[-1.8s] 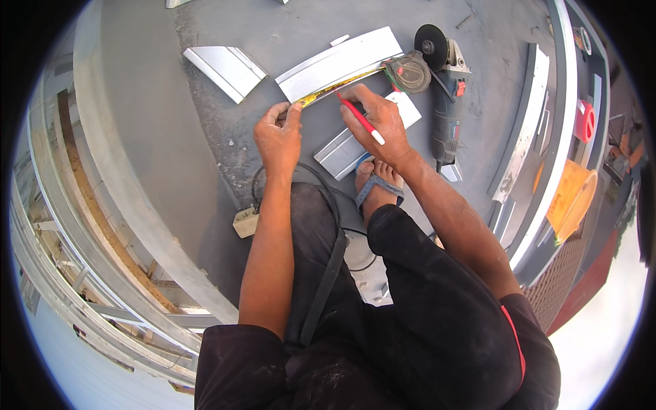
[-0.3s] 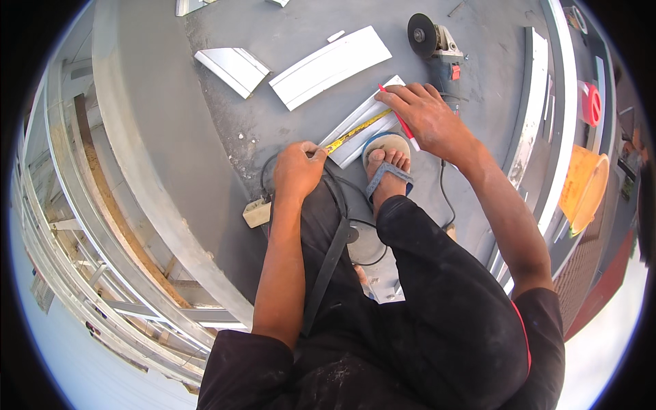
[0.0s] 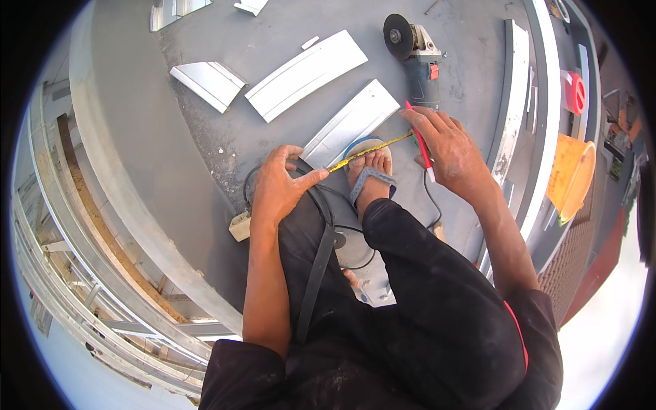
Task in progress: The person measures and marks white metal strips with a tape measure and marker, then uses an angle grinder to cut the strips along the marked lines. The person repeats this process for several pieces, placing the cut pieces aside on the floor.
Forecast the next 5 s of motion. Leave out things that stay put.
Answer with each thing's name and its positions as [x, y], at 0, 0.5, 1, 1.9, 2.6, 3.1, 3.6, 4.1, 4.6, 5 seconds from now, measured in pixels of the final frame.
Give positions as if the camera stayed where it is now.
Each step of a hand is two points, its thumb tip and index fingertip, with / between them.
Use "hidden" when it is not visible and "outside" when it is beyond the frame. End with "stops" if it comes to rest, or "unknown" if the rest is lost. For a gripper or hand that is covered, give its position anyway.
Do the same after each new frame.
white metal channel strip: [351, 127] [344, 127] [329, 138] [352, 104] stops
tape measure: [426, 150] [440, 160] [450, 153] [375, 163] [403, 120] [405, 117] [403, 125] [402, 126] [403, 126] [396, 128]
red marker: [421, 142] [447, 160] [458, 155] [380, 159] [397, 126] [390, 124] [390, 163] [360, 162] [361, 162] [401, 144]
left hand: [322, 171]/[295, 152] [295, 144]/[310, 109] [337, 100]/[368, 97] [358, 160]/[352, 136] [306, 135]/[299, 132] [311, 135]/[301, 132] [313, 134]/[304, 134] [313, 134]/[305, 133] [314, 133]/[307, 134] [309, 137]/[301, 137]
right hand: [424, 150]/[408, 112] [426, 177]/[442, 129] [435, 166]/[457, 124] [373, 184]/[371, 126] [404, 125]/[393, 98] [395, 126]/[387, 97] [374, 143]/[375, 126] [350, 148]/[352, 139] [351, 149]/[354, 140] [391, 138]/[390, 116]

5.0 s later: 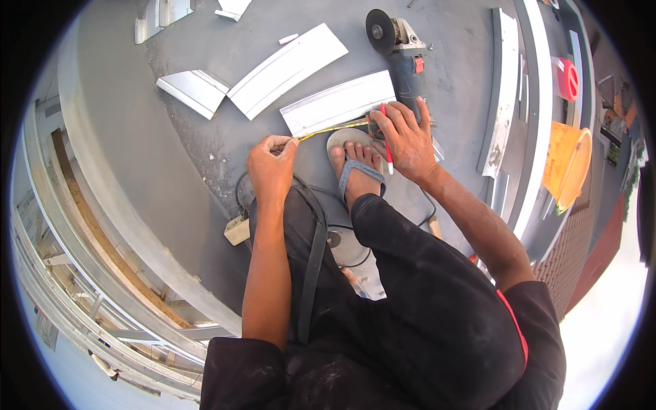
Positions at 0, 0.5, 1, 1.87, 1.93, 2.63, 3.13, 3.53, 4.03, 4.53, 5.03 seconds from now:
white metal channel strip: [338, 104] [342, 99] [312, 90] [306, 86] [306, 86] [306, 86] [306, 86] [306, 86] [339, 98] stops
tape measure: [381, 125] [444, 116] [456, 82] hidden hidden hidden hidden hidden [458, 87] stops
red marker: [387, 140] [452, 131] [444, 65] stops
angle grinder: [407, 70] [407, 70] [407, 70] [453, 91] [455, 93] [435, 106] [430, 99] [448, 104] [425, 142] [412, 144] [410, 140]
left hand: [295, 140]/[287, 141] [319, 130]/[309, 93] [324, 130]/[288, 113] [466, 182]/[421, 133] [471, 185]/[430, 137] [444, 187]/[431, 159] [450, 180]/[431, 149] [403, 158]/[375, 132] [337, 133]/[315, 108] [333, 128]/[316, 108] [334, 128]/[316, 108]
right hand: [377, 135]/[374, 114] [430, 122]/[450, 95] [462, 81]/[476, 59] [425, 100]/[440, 88] [434, 99]/[443, 92] [453, 109]/[424, 117] [451, 91]/[419, 107] [428, 117]/[440, 104] [410, 160]/[422, 140] [401, 162]/[415, 146] [401, 160]/[416, 141]

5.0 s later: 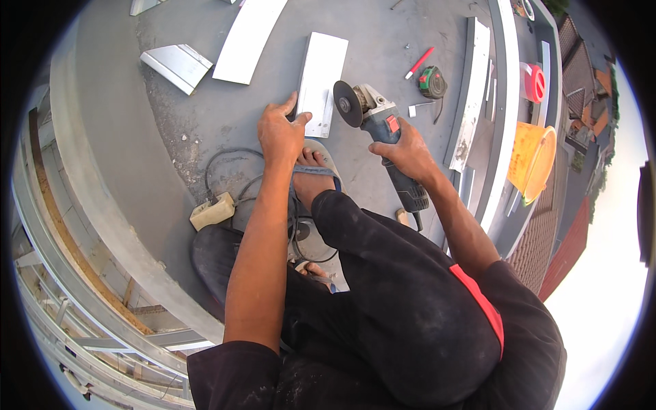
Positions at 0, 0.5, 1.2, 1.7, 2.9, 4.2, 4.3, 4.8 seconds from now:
angle grinder: [383, 128] [384, 129] [383, 126] [384, 122] [381, 115] [378, 104] stops
right hand: [374, 147]/[387, 132] [375, 148]/[392, 131] [373, 144]/[390, 129] [373, 140]/[390, 125] [369, 134]/[385, 120] [365, 123]/[381, 110] stops

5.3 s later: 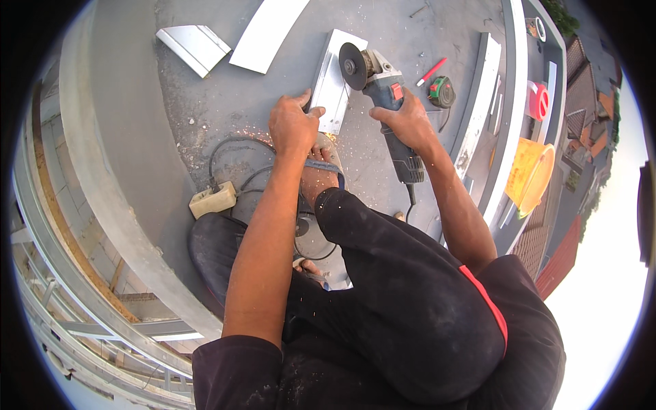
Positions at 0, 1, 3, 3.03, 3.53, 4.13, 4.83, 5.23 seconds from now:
white metal channel strip: [333, 82] [339, 77] [339, 110] stops
angle grinder: [387, 96] [443, 103] [408, 128] [408, 129] [409, 123] stops
left hand: [323, 110]/[306, 93] [339, 117]/[308, 87] [318, 104]/[314, 97] stops
right hand: [374, 113]/[390, 104] [424, 114]/[432, 104] [396, 146]/[410, 136] [396, 146]/[410, 136] [398, 141]/[413, 132] stops

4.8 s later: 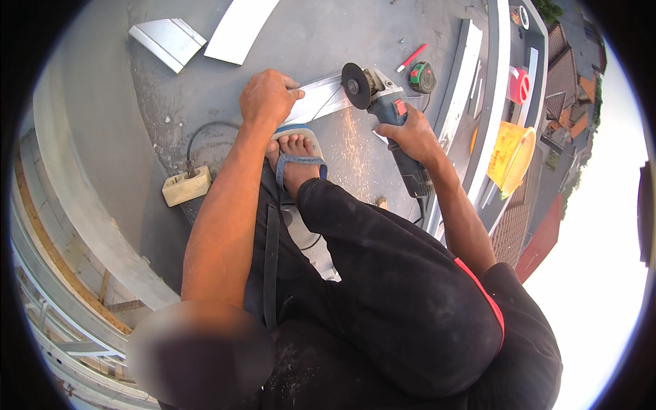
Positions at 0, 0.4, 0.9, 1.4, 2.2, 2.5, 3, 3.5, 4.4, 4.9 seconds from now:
white metal channel strip: [323, 97] [324, 98] [322, 97] [321, 98] [327, 97] [325, 80] stops
angle grinder: [391, 111] [391, 110] [391, 107] [389, 105] [424, 115] [399, 129] [394, 123] [394, 120] [394, 121] [394, 115]
left hand: [299, 92]/[293, 88] [299, 92]/[294, 87] [300, 91]/[294, 86] [301, 91]/[295, 88] [303, 109]/[301, 84] [297, 101]/[297, 86] [293, 90]/[293, 85] stops
right hand: [379, 130]/[393, 119] [380, 128]/[393, 117] [381, 124]/[392, 116] [378, 123]/[391, 115] [407, 130]/[413, 118] [387, 147]/[396, 132] [381, 140]/[392, 127] [380, 138]/[390, 125] [381, 137]/[393, 125] [380, 132]/[392, 121]

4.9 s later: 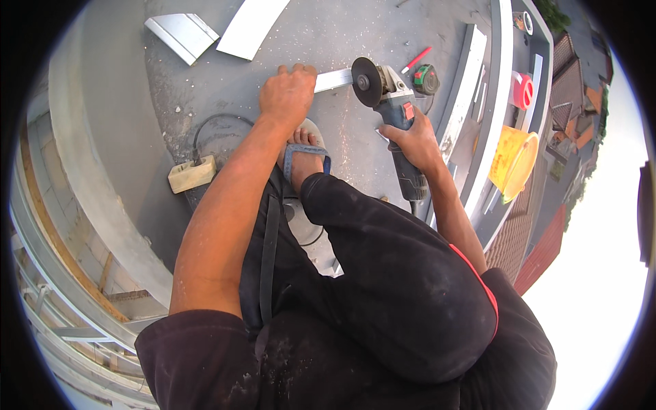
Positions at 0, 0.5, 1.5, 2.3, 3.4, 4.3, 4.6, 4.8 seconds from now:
white metal channel strip: [330, 80] [332, 79] [331, 80] [338, 66] [329, 65] [324, 69] stops
angle grinder: [398, 114] [397, 113] [396, 106] [415, 127] [385, 112] stops
left hand: [302, 84]/[303, 80] [304, 86]/[304, 80] [308, 82]/[304, 79] [312, 90]/[303, 65] [307, 73]/[304, 68] stops
right hand: [383, 130]/[395, 120] [383, 129]/[394, 118] [384, 122]/[395, 112] [400, 141]/[409, 127] [374, 129]/[389, 115] [375, 126]/[389, 112] stops

